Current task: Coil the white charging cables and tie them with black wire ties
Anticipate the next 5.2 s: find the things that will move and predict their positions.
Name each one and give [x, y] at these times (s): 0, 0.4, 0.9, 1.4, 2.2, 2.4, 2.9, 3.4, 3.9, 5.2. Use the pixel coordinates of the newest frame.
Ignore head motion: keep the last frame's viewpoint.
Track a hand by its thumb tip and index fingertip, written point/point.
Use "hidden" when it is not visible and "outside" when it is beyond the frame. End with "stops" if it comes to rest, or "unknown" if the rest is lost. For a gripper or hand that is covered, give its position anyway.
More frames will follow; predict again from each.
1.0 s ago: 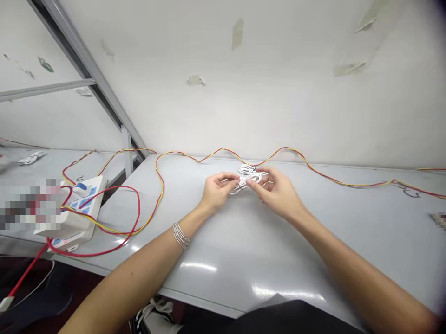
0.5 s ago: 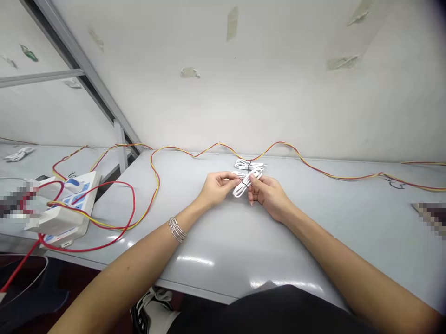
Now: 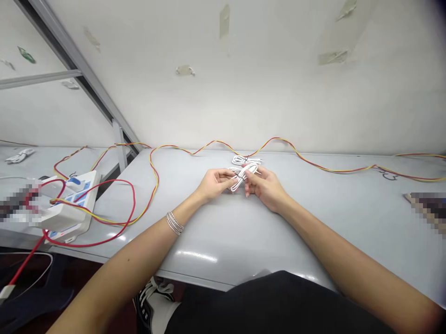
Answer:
coiled white charging cable with black tie: [242, 175] [244, 175] [242, 177] [243, 179] [242, 180] [242, 180] [239, 177] [234, 179] stops
left hand: [242, 181]/[237, 179] [240, 180]/[238, 187] [236, 185]/[238, 193] [240, 185]/[240, 191] [239, 184]/[242, 185] [241, 185]/[240, 186] [240, 181]/[235, 183] [239, 179]/[233, 183] [237, 178]/[236, 180] [237, 178]/[237, 181]
right hand: [244, 171]/[242, 170] [241, 174]/[246, 174] [239, 176]/[241, 177] [239, 173]/[244, 176] [239, 176]/[243, 179] [239, 177]/[242, 179] [241, 174]/[244, 166] [240, 179]/[234, 175] [243, 178]/[237, 177] [240, 182]/[237, 178]

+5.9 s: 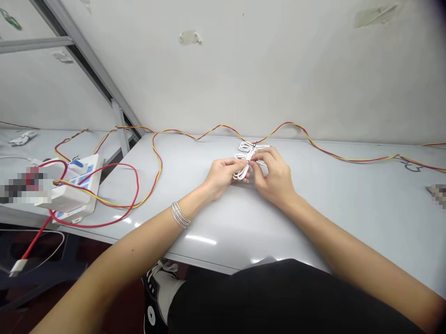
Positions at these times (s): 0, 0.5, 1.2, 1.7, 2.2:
coiled white charging cable with black tie: [245, 166] [249, 158] [245, 177] [242, 161] [236, 164]
left hand: [250, 162]/[248, 166] [251, 169]/[241, 162] [238, 172]/[249, 179] [249, 167]/[246, 159] [247, 171]/[236, 157]
right hand: [255, 162]/[251, 162] [253, 162]/[253, 164] [246, 173]/[249, 178] [243, 165]/[248, 167] [247, 165]/[247, 168]

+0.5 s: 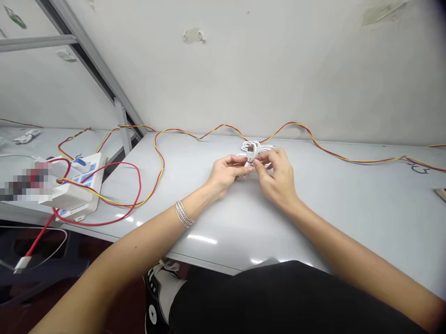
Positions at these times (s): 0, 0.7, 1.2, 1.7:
coiled white charging cable with black tie: [252, 158] [247, 177] [245, 161] [239, 164]
left hand: [254, 169]/[244, 162] [240, 172]/[252, 179] [252, 167]/[249, 159] [250, 171]/[239, 157]
right hand: [256, 162]/[256, 164] [248, 173]/[252, 178] [246, 165]/[251, 167] [249, 164]/[249, 167]

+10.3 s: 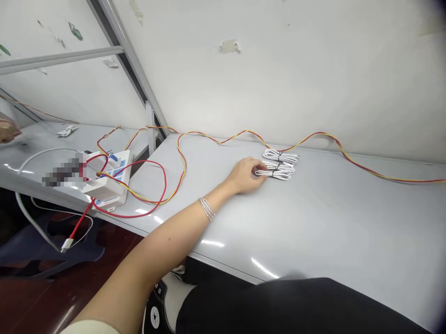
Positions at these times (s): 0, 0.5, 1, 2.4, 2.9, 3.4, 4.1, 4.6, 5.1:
coiled white charging cable with black tie: [272, 173] [273, 174] [274, 172] [272, 175] [275, 172] [271, 173] [273, 163] stops
left hand: [266, 177]/[267, 172] [266, 177]/[267, 171] [265, 175]/[266, 169] [266, 177]/[266, 164] [264, 175]/[270, 167] [259, 172]/[264, 170] [255, 163]/[255, 156] [272, 170]/[271, 167] [269, 170]/[269, 169]

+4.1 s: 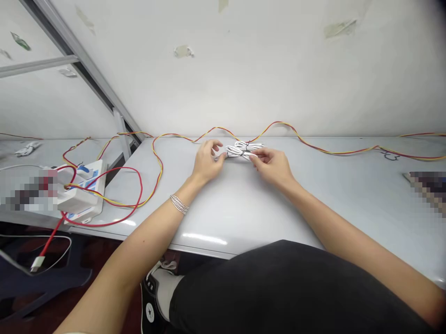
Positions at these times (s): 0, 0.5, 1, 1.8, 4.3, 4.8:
coiled white charging cable with black tie: [240, 153] [239, 156] [238, 154] [248, 169] [239, 167] [238, 167]
left hand: [225, 156]/[224, 149] [237, 159]/[237, 157] [235, 159]/[236, 158] [245, 165]/[240, 166] [240, 160]/[235, 164] [241, 160]/[235, 163]
right hand: [250, 156]/[250, 156] [240, 164]/[247, 162] [236, 167]/[246, 164] [240, 171]/[241, 161] unknown

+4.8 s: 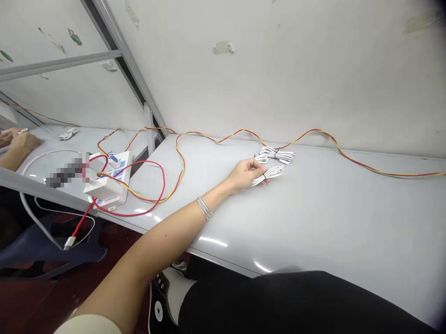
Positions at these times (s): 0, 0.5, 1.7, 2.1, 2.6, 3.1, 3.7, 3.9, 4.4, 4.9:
coiled white charging cable with black tie: [267, 175] [271, 170] [270, 166] [271, 166] [271, 167] [268, 166] [271, 167] [271, 167] [274, 167] [280, 164]
left hand: [271, 168]/[264, 171] [271, 164]/[264, 168] [268, 163]/[262, 164] [266, 156]/[260, 162] [272, 168]/[262, 163] [271, 173]/[266, 165] [276, 177]/[267, 166] [275, 179]/[267, 166] [274, 180]/[260, 160] [277, 177]/[260, 159]

